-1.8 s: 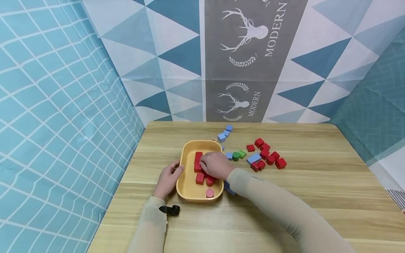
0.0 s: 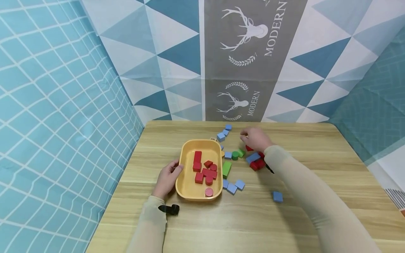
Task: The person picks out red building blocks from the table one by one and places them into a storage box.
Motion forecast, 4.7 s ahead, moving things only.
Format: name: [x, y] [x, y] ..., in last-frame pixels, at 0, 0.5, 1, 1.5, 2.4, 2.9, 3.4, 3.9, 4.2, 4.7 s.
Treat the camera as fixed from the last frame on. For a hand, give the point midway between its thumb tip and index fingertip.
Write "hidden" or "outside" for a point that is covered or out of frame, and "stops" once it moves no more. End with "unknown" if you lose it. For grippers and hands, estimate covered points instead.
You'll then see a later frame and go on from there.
flat red square block: [249, 149] hidden hidden hidden [207, 151] [210, 156] stops
right hand: [237, 136] [228, 151] [236, 146] [246, 151] [205, 154] [204, 160] [204, 159] [204, 159] [204, 159] [228, 135]

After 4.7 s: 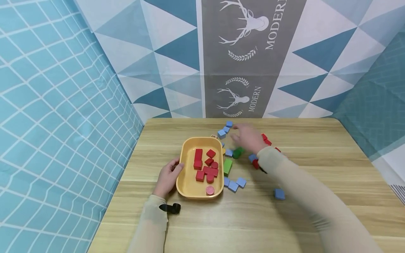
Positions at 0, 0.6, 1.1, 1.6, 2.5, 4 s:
red cube block: [265, 150] [265, 150] [264, 150] [263, 151] [198, 188] [199, 188]
right hand: [228, 132] [255, 139] [259, 152] [258, 154] [190, 191] [257, 139]

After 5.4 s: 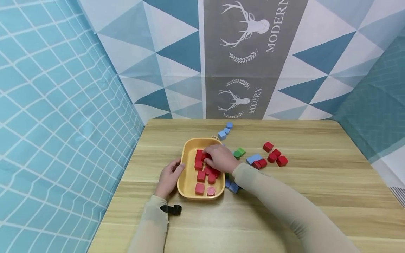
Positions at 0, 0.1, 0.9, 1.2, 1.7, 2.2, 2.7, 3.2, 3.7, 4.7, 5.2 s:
red cylinder block: [262, 163] [262, 163] [262, 163] [262, 163] [262, 163] [262, 163] [262, 163] [262, 163] [263, 162] [213, 178] [215, 183]
right hand: [200, 158] [200, 158] [200, 159] [200, 159] [205, 150] [239, 137] [246, 148] [249, 154] [256, 164] [205, 182] [205, 191]

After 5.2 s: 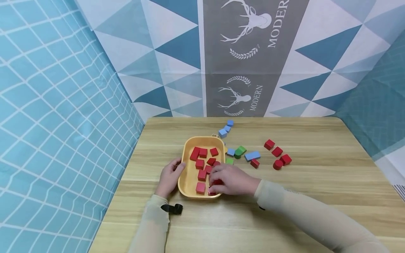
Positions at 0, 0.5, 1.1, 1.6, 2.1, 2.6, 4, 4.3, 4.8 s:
small red wedge block: [255, 164] [255, 164] [253, 163] [216, 164] [194, 189] [190, 184] stops
red cylinder block: [278, 164] [278, 164] [278, 164] [278, 164] [278, 164] [278, 164] [276, 164] [280, 165] [262, 156]
right hand: [206, 191] [242, 150] [249, 167] [212, 169] [189, 190] [190, 191] [267, 165] [273, 166] [257, 158]

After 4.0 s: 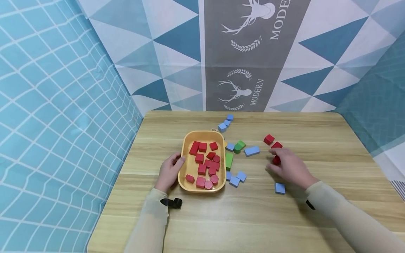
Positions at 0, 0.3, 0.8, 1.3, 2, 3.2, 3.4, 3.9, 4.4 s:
red cylinder block: [277, 160] [280, 161] [263, 152] [209, 158] [205, 154] stops
red cube block: [287, 155] [287, 155] [287, 155] [287, 155] [287, 155] [289, 154] [288, 154] [252, 144] [201, 162]
right hand: [267, 160] [273, 161] [257, 153] [202, 159] [201, 158] [283, 153] [281, 157] [245, 143] [193, 165]

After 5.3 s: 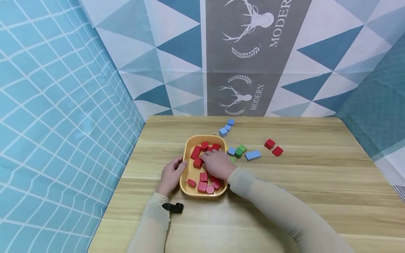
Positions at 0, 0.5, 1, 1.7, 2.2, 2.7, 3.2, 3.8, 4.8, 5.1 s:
red cube block: [270, 144] [270, 144] [270, 144] [267, 144] [266, 144] [218, 150] [211, 161] stops
right hand: [197, 163] [197, 162] [199, 165] [254, 137] [262, 144] [210, 146] [203, 159] stops

